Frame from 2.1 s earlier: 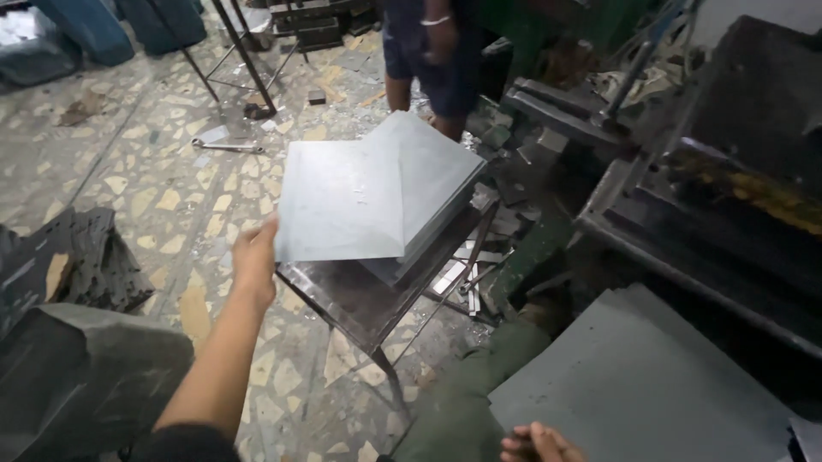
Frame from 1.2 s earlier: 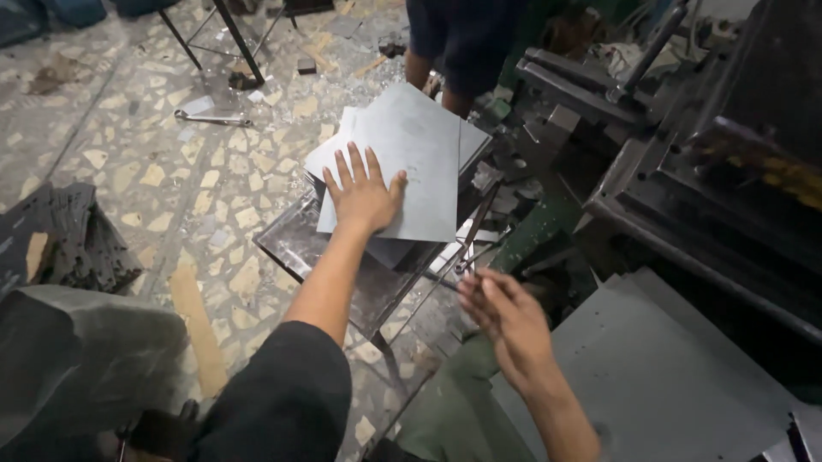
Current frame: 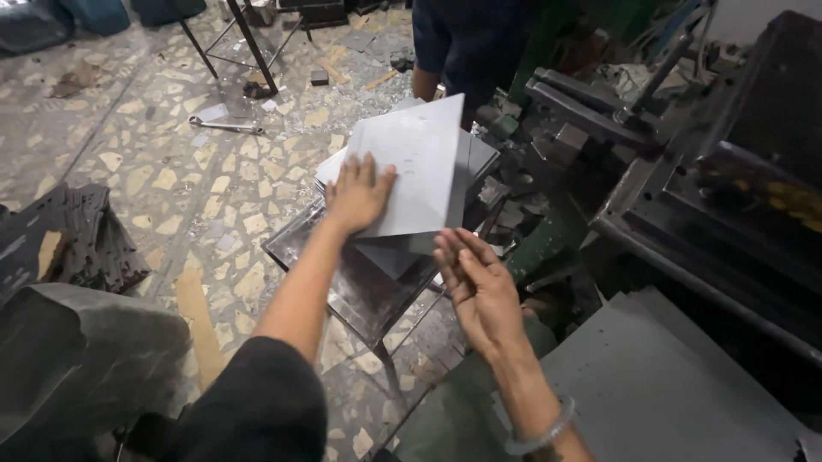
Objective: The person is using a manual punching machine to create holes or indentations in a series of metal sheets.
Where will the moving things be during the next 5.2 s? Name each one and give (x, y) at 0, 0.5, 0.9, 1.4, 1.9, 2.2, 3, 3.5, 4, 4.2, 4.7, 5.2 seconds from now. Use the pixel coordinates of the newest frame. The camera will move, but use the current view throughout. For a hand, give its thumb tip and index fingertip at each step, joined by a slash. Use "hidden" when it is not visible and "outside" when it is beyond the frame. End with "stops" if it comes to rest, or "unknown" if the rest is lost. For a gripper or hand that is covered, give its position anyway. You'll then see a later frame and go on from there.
grey metal sheet: (401, 169) (356, 193) (638, 342) (753, 290) (747, 277) (759, 285) (763, 293) (766, 316) (646, 435) stops
grey metal sheet: hidden (459, 207) (459, 207) (459, 207) (459, 207) (459, 207) (459, 207) (459, 207) (459, 207) (459, 207) (383, 185) (707, 362)
left hand: (391, 174)/(361, 155) (286, 206)/(294, 209) (545, 326)/(546, 329) (680, 278)/(678, 290) (685, 262)/(679, 275) (697, 269)/(691, 278) (708, 271)/(700, 287) (675, 311)/(676, 314) (539, 386)/(525, 378) (517, 280)/(511, 253) (310, 210)/(314, 198) (561, 346)/(559, 340)
right hand: (472, 255)/(464, 238) (543, 404)/(530, 392) (612, 461)/(617, 435) (776, 354)/(778, 343) (776, 331)/(771, 330) (791, 338)/(781, 336) (801, 339)/(796, 339) (789, 396)/(781, 385) outside outside outside outside

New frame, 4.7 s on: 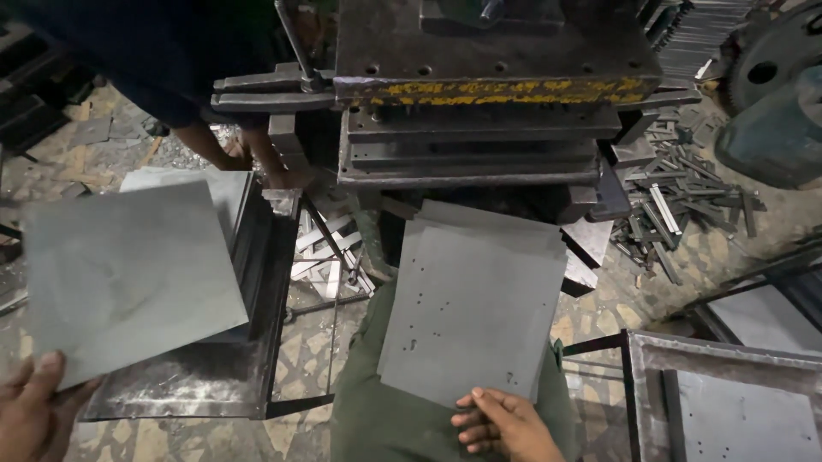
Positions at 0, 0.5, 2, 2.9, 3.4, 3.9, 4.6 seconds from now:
grey metal sheet: (132, 280) (424, 242) (471, 148) (474, 161) (470, 308) (464, 316) (464, 316)
grey metal sheet: (226, 195) (226, 195) (226, 195) (226, 195) (226, 195) (174, 236) (193, 259)
left hand: (64, 362)/(68, 344) (343, 305)/(354, 297) (412, 174)/(422, 183) (412, 194)/(419, 195) (394, 378)/(377, 384) (249, 269)/(194, 241) (39, 314)/(73, 303)
right hand: (478, 389)/(463, 406) (470, 354)/(454, 343) (511, 172)/(506, 176) (512, 188)/(503, 192) (508, 405)/(493, 412) (511, 384)/(497, 395) (461, 382)/(451, 390)

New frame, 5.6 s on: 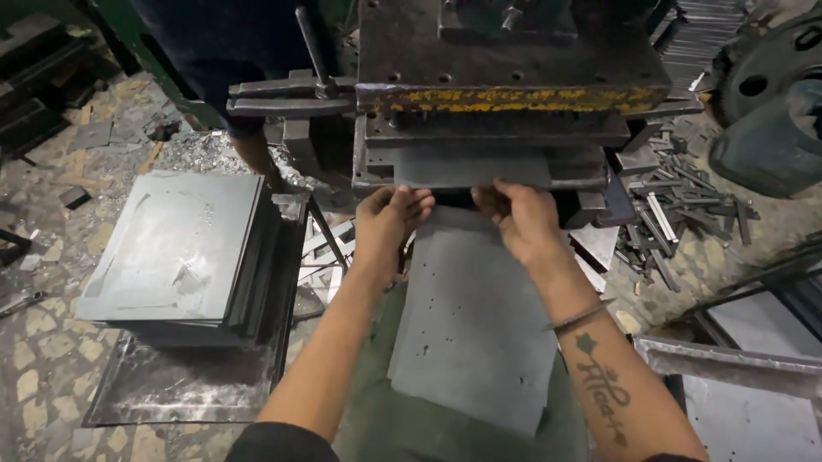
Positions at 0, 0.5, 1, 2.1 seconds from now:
grey metal sheet: (471, 162) (483, 161) (485, 166) (481, 320)
left hand: (401, 186)/(416, 192) (415, 183)/(427, 188) (417, 181)/(430, 187) (380, 352)/(367, 356)
right hand: (501, 180)/(497, 180) (514, 179)/(509, 180) (513, 176)/(509, 181) (520, 430)/(513, 440)

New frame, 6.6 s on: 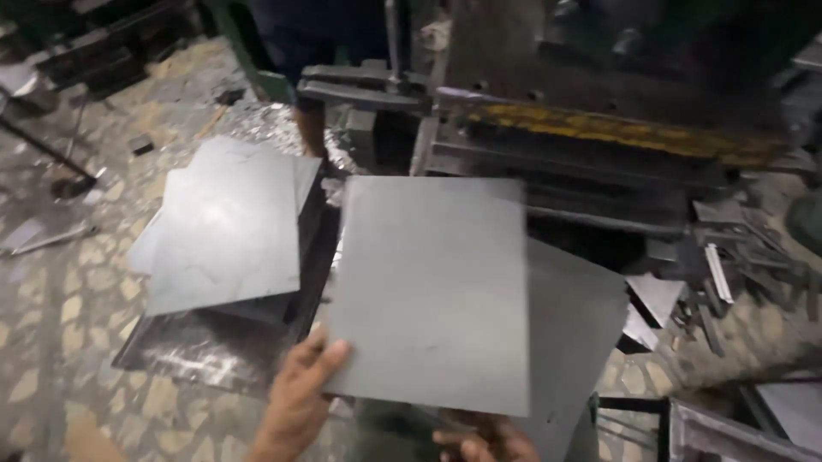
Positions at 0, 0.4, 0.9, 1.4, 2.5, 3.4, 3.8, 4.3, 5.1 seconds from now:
grey metal sheet: (433, 293) (615, 233) (600, 189) (630, 187) (637, 210) (643, 388) stops
grey metal sheet: (229, 234) (229, 234) (229, 234) (229, 234) (229, 234) (224, 244) (206, 245) (454, 272) (544, 183)
left hand: (337, 349)/(350, 333) (458, 230)/(462, 221) (459, 194)/(463, 193) (480, 197)/(483, 197) (485, 196)/(491, 203) (294, 249)/(273, 230) (127, 311)/(126, 312) (358, 331)/(365, 320) (477, 192)/(482, 202)

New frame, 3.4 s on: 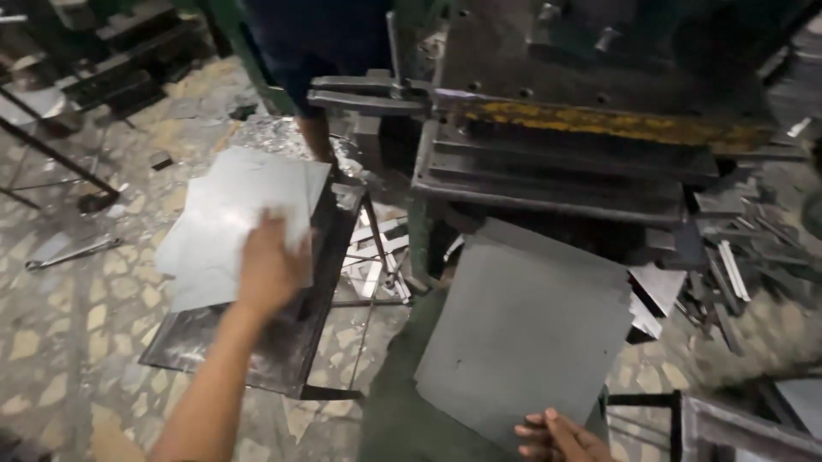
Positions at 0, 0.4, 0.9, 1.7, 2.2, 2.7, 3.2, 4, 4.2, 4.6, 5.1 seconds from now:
grey metal sheet: (242, 239) (226, 242) (458, 260) (545, 173) (564, 176) (567, 171) (571, 180) (533, 348) stops
grey metal sheet: hidden (274, 211) (274, 211) (274, 211) (274, 211) (274, 211) (274, 211) (274, 211) (274, 211) (273, 267) (417, 307)
left hand: (305, 242)/(286, 225) (155, 302)/(155, 304) (365, 317)/(373, 308) (477, 183)/(482, 192) (496, 186)/(497, 198) (501, 186)/(496, 210) (505, 178)/(505, 186) (422, 340)/(412, 346) (358, 224)/(344, 201) (309, 324)/(291, 277) (309, 301)/(325, 288)
right hand: (550, 414)/(534, 423) (529, 412)/(515, 419) (510, 378)/(484, 363) (579, 201)/(570, 203) (599, 205)/(590, 208) (603, 203)/(595, 207) (607, 201)/(597, 202) (548, 451)/(532, 452) (552, 430)/(534, 435) (522, 418)/(509, 425) (497, 419)/(487, 394)

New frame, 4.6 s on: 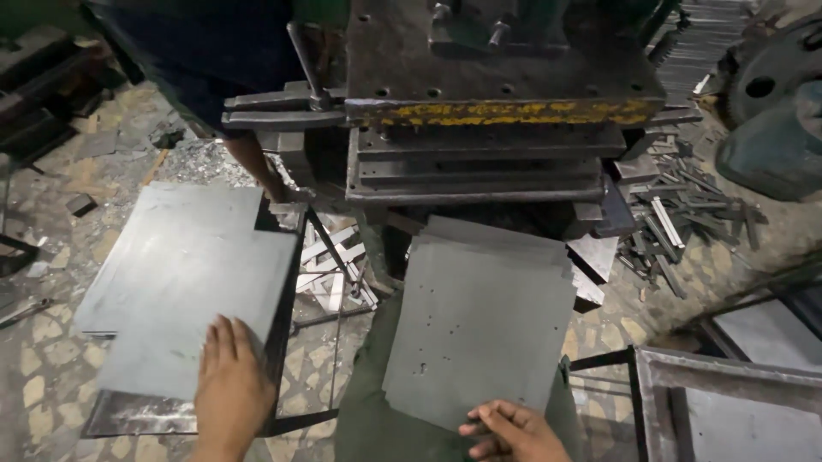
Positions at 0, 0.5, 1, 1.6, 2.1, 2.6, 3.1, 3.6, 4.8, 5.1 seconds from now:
grey metal sheet: (199, 312) (353, 325) (465, 192) (461, 170) (479, 170) (485, 169) (482, 231) (475, 329) stops
grey metal sheet: (161, 225) (161, 225) (161, 225) (161, 225) (161, 225) (161, 225) (161, 225) (161, 225) (102, 311) (52, 337)
left hand: (257, 361)/(228, 316) (240, 342)/(261, 322) (387, 202)/(397, 203) (390, 189)/(399, 192) (411, 189)/(420, 193) (414, 183)/(424, 192) (414, 299)/(421, 280) (363, 330)/(357, 317) (276, 304)/(218, 278) (253, 308)/(216, 274)
right hand: (487, 405)/(477, 415) (459, 415)/(448, 392) (496, 231)/(487, 226) (489, 185)/(485, 187) (512, 186)/(506, 189) (514, 182)/(509, 184) (522, 312)/(508, 308) (505, 424)/(494, 442) (465, 366)/(456, 380) (444, 344)/(437, 356)

